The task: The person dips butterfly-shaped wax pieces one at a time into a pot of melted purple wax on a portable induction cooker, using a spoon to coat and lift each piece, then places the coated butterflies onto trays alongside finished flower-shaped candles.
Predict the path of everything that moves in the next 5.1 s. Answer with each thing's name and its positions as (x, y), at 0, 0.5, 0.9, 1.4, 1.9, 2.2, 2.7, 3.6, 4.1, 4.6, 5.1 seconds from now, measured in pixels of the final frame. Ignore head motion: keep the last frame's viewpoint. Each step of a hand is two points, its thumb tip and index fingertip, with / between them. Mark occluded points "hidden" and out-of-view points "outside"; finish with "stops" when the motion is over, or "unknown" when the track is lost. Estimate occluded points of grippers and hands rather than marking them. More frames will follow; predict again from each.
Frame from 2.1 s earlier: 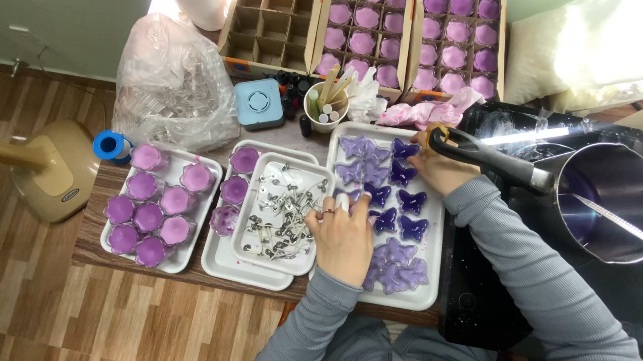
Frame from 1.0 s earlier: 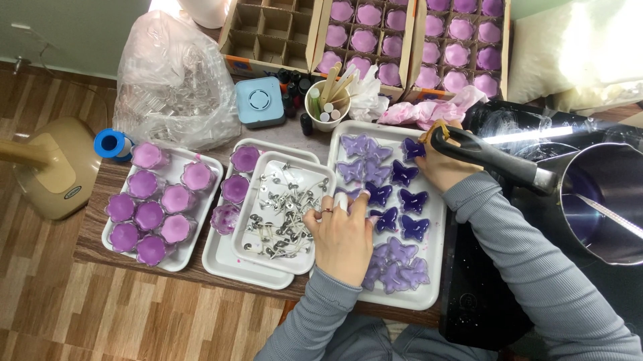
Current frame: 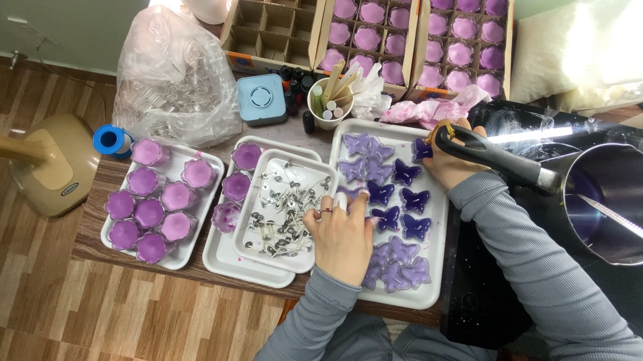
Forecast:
dark purple wax butterfly: (406, 172) (406, 172) (405, 171) (410, 175) (418, 179) (421, 181) (420, 180) (416, 177) (416, 177) (416, 177) hidden
left hand: (373, 220)/(362, 193) (372, 219)/(363, 193) (373, 221)/(362, 194) (372, 221)/(362, 197) (365, 226)/(365, 222) (365, 226)/(366, 219) (360, 211)/(361, 194) (364, 208)/(360, 200) (368, 208)/(362, 196) (366, 208)/(361, 196) (361, 205)/(358, 192)
right hand: (423, 167)/(436, 146) (414, 178)/(418, 153) (402, 182)/(412, 160) (409, 190)/(419, 169) (420, 194)/(430, 177) (425, 196)/(435, 179) (413, 201)/(407, 189) (420, 203)/(410, 190) (413, 220)/(415, 186) (417, 220)/(414, 189) (391, 214)/(391, 186)

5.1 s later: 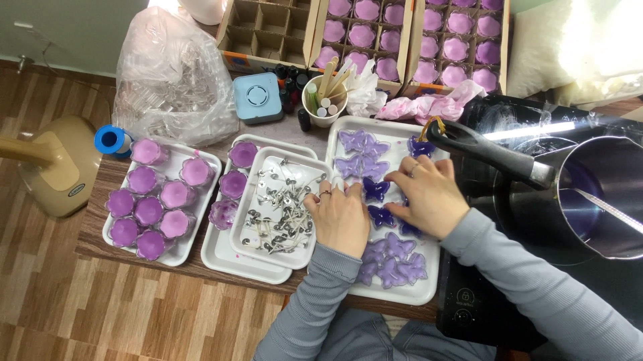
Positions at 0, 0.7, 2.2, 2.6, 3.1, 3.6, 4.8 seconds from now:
purple wax butterfly with wick: (374, 167) (374, 167) (374, 167) (375, 166) (375, 169) (389, 213) outside
left hand: (359, 200)/(356, 186) (353, 202)/(352, 191) (359, 187)/(357, 181) (359, 186)/(356, 174) (369, 186)/(352, 157) (387, 229)/(372, 192) (580, 302)/(589, 253)
right hand: (389, 208)/(389, 180) (390, 205)/(396, 187) (391, 167)/(388, 164) (387, 161)/(390, 163) (390, 161)/(391, 160) (406, 204)/(405, 199) (599, 308)/outside

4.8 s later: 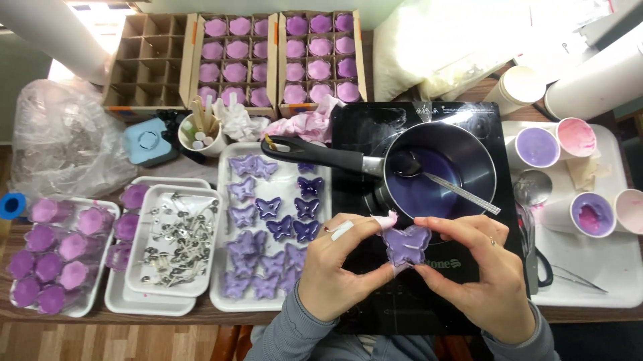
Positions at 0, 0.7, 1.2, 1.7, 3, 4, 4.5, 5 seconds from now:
purple wax butterfly with wick: (406, 245) (392, 218) (387, 213) (385, 206) (415, 181) (427, 173) (426, 173) (413, 179)
metal spoon: (449, 187) (451, 182) (451, 176) (476, 182) (526, 183) (512, 208) (537, 187) (476, 186)
left hand: (396, 265)/(386, 220) (395, 242)/(376, 200) (388, 235)/(368, 196) (381, 227)/(362, 192) (417, 203)/(393, 169) (431, 197)/(403, 162) (427, 199)/(400, 161) (419, 204)/(388, 170)
right hand: (415, 267)/(430, 219) (494, 201)/(503, 190) (466, 192)/(469, 176) (521, 197)/(518, 193) (607, 228)/(597, 222) (591, 258)/(589, 260) (637, 237)/(612, 234) (514, 200)/(512, 195)

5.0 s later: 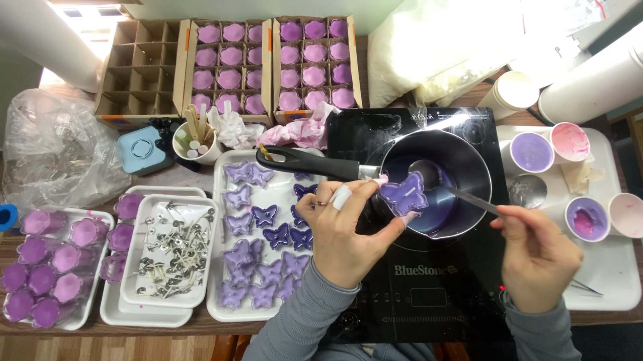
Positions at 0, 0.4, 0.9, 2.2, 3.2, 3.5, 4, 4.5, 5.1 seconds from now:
metal spoon: (468, 199) (441, 214) (478, 197) (489, 220) (470, 197) (446, 213) (465, 200) (513, 178) (505, 195)
left hand: (410, 219)/(379, 186) (403, 218)/(374, 186) (403, 215)/(379, 182) (416, 211)/(388, 178) (418, 217)/(392, 181) (415, 216)/(388, 183) (408, 217)/(383, 184) (413, 215)/(386, 181) (417, 211)/(386, 178)
right hand: (506, 212)/(504, 207) (492, 223)/(486, 215) (542, 220)/(535, 217) (556, 280)/(563, 268) (518, 210)/(514, 207) (489, 221)/(484, 213) (527, 217)/(518, 215) (596, 209)/(588, 210) (600, 234)/(587, 228)

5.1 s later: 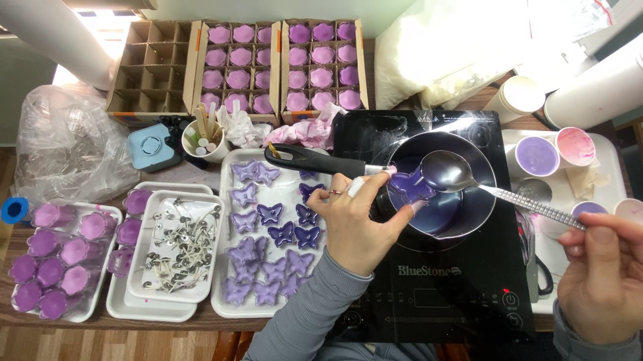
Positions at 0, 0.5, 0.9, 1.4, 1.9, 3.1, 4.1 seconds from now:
purple wax butterfly with wick: (413, 185) (413, 185) (412, 185) (410, 188) (396, 194) (312, 226) (266, 222)
metal spoon: (507, 196) (505, 200) (519, 188) (476, 196) (458, 193) (479, 190) (479, 190)
left hand: (420, 209)/(391, 176) (420, 209)/(390, 177) (418, 209)/(387, 176) (416, 213)/(385, 180) (402, 217)/(372, 187) (313, 254)/(291, 220) (270, 246)/(248, 213)
right hand: (601, 234)/(589, 228) (606, 247)/(590, 243) (613, 225)/(596, 223) (530, 207)/(524, 203) (508, 207)/(515, 201) (326, 249)/(320, 187) (281, 239)/(269, 180)

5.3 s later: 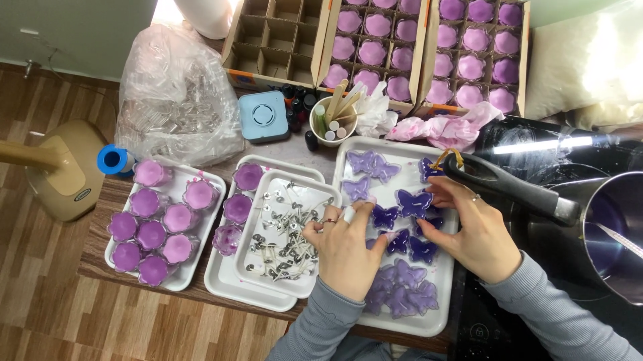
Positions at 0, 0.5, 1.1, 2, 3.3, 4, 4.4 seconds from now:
left hand: (390, 239)/(370, 205) (391, 235)/(367, 205) (395, 234)/(368, 203) (396, 233)/(367, 202) (399, 234)/(368, 203) (399, 235)/(371, 203) (377, 219)/(370, 201)
right hand: (421, 227)/(434, 177) (415, 219)/(428, 170) (416, 214)/(425, 170) (417, 213)/(422, 172) (415, 214)/(419, 175) (416, 213)/(421, 171) (400, 194)/(410, 166)

